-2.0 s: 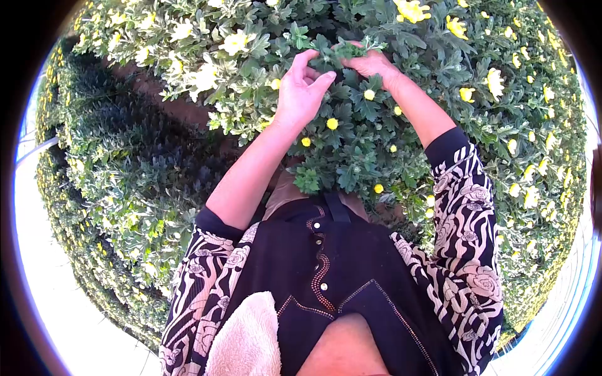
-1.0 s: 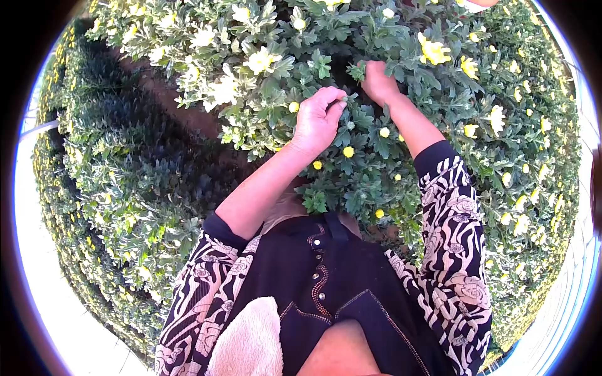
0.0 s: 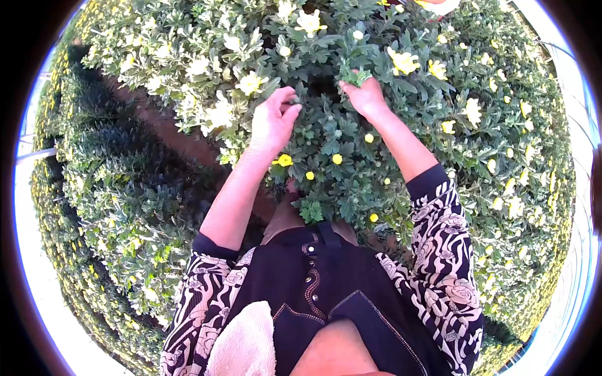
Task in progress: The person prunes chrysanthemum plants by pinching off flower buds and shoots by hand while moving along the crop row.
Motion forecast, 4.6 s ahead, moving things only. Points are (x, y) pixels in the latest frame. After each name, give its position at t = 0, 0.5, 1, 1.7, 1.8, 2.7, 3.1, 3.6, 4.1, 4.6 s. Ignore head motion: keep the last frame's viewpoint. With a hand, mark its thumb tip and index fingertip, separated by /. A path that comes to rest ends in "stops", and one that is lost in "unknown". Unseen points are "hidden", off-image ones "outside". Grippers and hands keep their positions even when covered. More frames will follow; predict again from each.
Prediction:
left hand: (297, 107)/(294, 95) (274, 206)/(279, 201) (345, 243)/(352, 232) (368, 220)/(364, 201) (370, 218)/(367, 207) (358, 218)/(359, 209) (357, 217)/(360, 210) (358, 223)/(366, 214) (352, 218)/(358, 212) (352, 225)/(363, 222)
right hand: (342, 88)/(347, 82) (387, 270)/(390, 254) (377, 225)/(381, 211) (363, 229)/(365, 221) (364, 230)/(364, 222) (364, 235)/(362, 229) (370, 237)/(369, 227) (371, 215)/(364, 202) (367, 219)/(364, 210) (374, 209)/(375, 199)

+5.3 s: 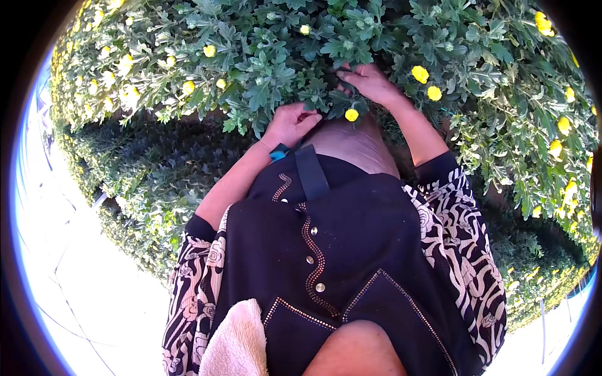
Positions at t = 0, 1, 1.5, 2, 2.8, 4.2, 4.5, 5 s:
small green chrysanthemum sprig: hidden hidden hidden hidden hidden (328, 50) (376, 143) hidden
left hand: (317, 123)/(316, 114) (310, 108)/(308, 100) (302, 88)/(297, 80) (300, 89)/(299, 86) (259, 96)/(256, 94) (260, 72)/(258, 67) (255, 62)/(253, 46) outside
right hand: (339, 80)/(340, 76) (328, 72)/(331, 67) (311, 76)/(312, 72) (321, 72)/(320, 61) (309, 46)/(310, 42) (322, 54)/(325, 46) (371, 142)/(369, 128) (379, 35)/(379, 16)

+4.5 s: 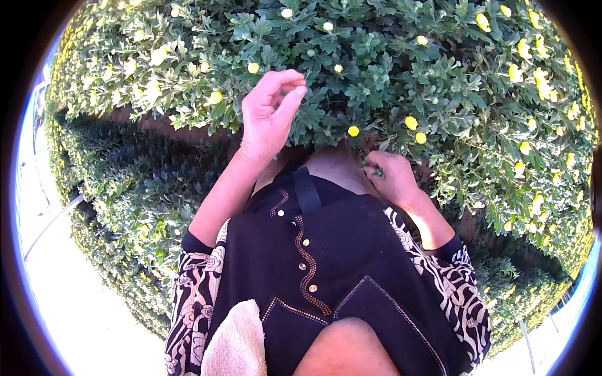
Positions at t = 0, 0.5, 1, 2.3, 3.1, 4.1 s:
leafy green chrysanthemum shoot: hidden hidden hidden (309, 25) (182, 153) hidden
left hand: (301, 90)/(302, 77) (378, 48)/(363, 34) (371, 50)/(373, 43) (310, 27)/(317, 20) (185, 154)/(187, 151) (269, 124)/(272, 118)
right hand: (371, 170)/(370, 158) (389, 86)/(390, 70) (390, 63)/(394, 54) (389, 114)/(400, 95) (352, 112)/(348, 117) (361, 142)/(360, 132)

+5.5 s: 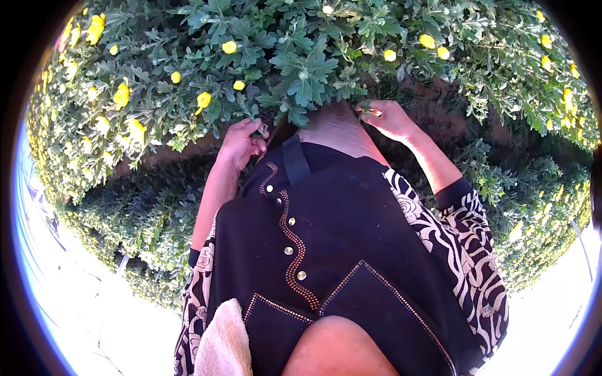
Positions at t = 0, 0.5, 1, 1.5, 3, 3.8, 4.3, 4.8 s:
left hand: (260, 121)/(262, 127) (316, 104)/(310, 94) (307, 77)/(313, 79) (302, 75)/(308, 81) (314, 79)/(312, 77) (309, 82)/(305, 85) (295, 75)/(294, 71) (233, 122)/(239, 112)
right hand: (365, 117)/(361, 108) (337, 86)/(336, 64) (332, 78)/(331, 71) (329, 65)/(329, 60) (326, 64)/(317, 47) (307, 62)/(310, 58) (328, 70)/(335, 72) (302, 108)/(294, 96)

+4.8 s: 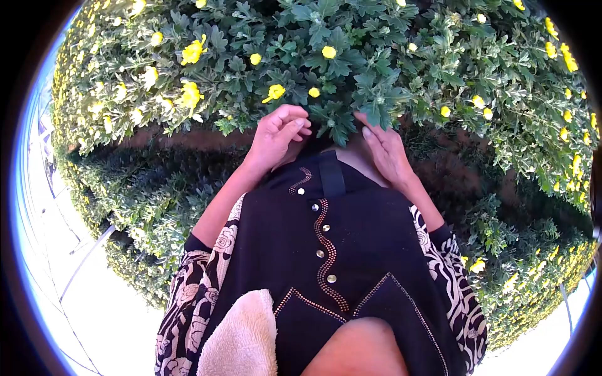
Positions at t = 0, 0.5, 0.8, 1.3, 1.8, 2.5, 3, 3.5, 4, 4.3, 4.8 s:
left hand: (303, 122)/(309, 116) (296, 111)/(302, 97) (288, 115)/(296, 105) (259, 118)/(270, 113) (285, 62)/(284, 48) (281, 59)/(279, 54) (189, 137)/(194, 134) (227, 134)/(228, 112) (228, 117)/(231, 106) (230, 128)/(236, 119) (229, 117)/(230, 105)
right hand: (369, 131)/(364, 117) (316, 92)/(315, 80) (323, 82)/(337, 80) (360, 106)/(366, 101) (296, 54)/(298, 47) (305, 67)/(302, 54) (323, 119)/(325, 114) (252, 138)/(252, 129) (257, 109)/(250, 93) (258, 112)/(242, 99) (291, 96)/(290, 87)

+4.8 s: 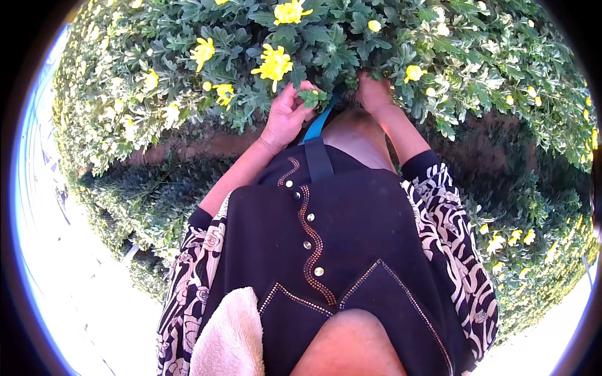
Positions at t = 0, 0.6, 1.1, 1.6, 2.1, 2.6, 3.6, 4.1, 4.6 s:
small leafy chrysanthemum shoot: hidden hidden hidden hidden (229, 109) (220, 111) (216, 113) hidden hidden
left hand: (315, 103)/(317, 89) (324, 94)/(326, 84) (319, 97)/(320, 90) (299, 126)/(303, 105) (241, 108)/(228, 97) (231, 104)/(230, 97) (227, 107)/(227, 100) (241, 106)/(240, 102) (226, 129)/(229, 119)
right hand: (361, 83)/(358, 74) (359, 105)/(361, 99) (361, 107)/(357, 99) (317, 114)/(311, 104) (245, 94)/(238, 84) (235, 92)/(233, 83) (240, 106)/(235, 92) (244, 81)/(247, 81) (256, 112)/(245, 94)

